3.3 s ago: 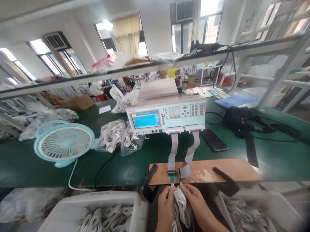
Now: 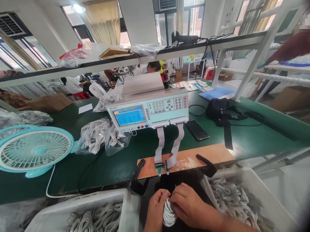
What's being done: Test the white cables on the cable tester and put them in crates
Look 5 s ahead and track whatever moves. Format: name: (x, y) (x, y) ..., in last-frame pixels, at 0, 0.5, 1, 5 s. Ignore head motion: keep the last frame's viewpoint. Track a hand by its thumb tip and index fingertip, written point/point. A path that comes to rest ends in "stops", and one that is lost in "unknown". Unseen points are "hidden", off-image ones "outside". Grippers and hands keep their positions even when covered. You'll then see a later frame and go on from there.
coiled white cable: (169, 213) (171, 196) (169, 193) (168, 188)
left hand: (168, 191)/(169, 199) (167, 183)/(169, 183) (166, 182)/(168, 181) unknown
right hand: (174, 204)/(171, 206) (170, 182)/(171, 187) (169, 179)/(171, 184) (166, 176)/(166, 181)

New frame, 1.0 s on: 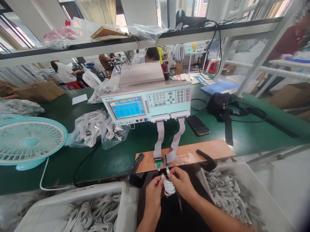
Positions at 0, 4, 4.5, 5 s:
coiled white cable: (169, 187) (168, 183) (174, 203) (180, 225)
right hand: (169, 173)/(171, 179) (167, 171)/(166, 176) (163, 177)/(167, 181) (230, 197)/(226, 196)

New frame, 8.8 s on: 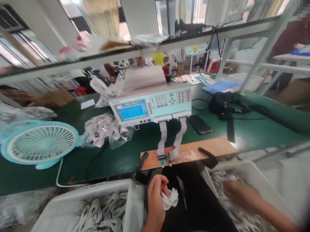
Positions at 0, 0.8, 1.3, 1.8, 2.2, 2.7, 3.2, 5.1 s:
coiled white cable: hidden (191, 204) (175, 188) (172, 185) (175, 183) (167, 182) (166, 181) (164, 180)
left hand: (160, 177)/(167, 184) (180, 197)/(182, 190) (173, 177)/(172, 180) (168, 174)/(167, 175) (168, 174)/(170, 185) (165, 170)/(168, 177) (165, 169)/(168, 172) (115, 213)/(120, 196)
right hand: (222, 191)/(228, 193) (182, 199)/(177, 200) (175, 175)/(174, 180) (170, 170)/(172, 176) (169, 168)/(172, 175) stops

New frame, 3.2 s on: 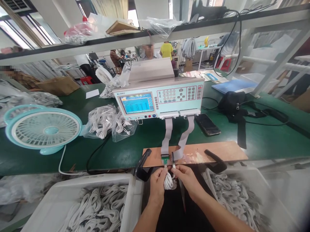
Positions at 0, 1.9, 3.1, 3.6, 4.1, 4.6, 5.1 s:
coiled white cable: (169, 181) (167, 180) (198, 231) (186, 223) (176, 215) (165, 208) (163, 206)
coiled white cable: hidden hidden (192, 201) (180, 209) (176, 193) (176, 189) (174, 186)
left hand: (168, 168)/(171, 172) (114, 209)/(120, 191) (194, 227)/(202, 210) (184, 208)/(184, 208) (177, 186)/(177, 186) (173, 175)/(171, 180) (171, 174)/(171, 178)
right hand: (172, 168)/(174, 176) (173, 168)/(173, 175) (195, 199)/(190, 196) (186, 205)/(184, 207) (179, 181)/(176, 185) (175, 172)/(176, 178) (174, 170)/(174, 175)

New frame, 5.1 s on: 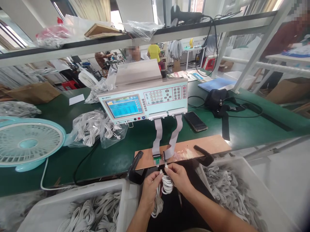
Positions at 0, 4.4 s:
right hand: (166, 168)/(166, 173) (171, 191)/(174, 197)

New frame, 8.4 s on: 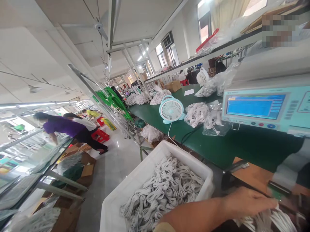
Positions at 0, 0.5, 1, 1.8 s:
coiled white cable: hidden hidden outside (257, 228)

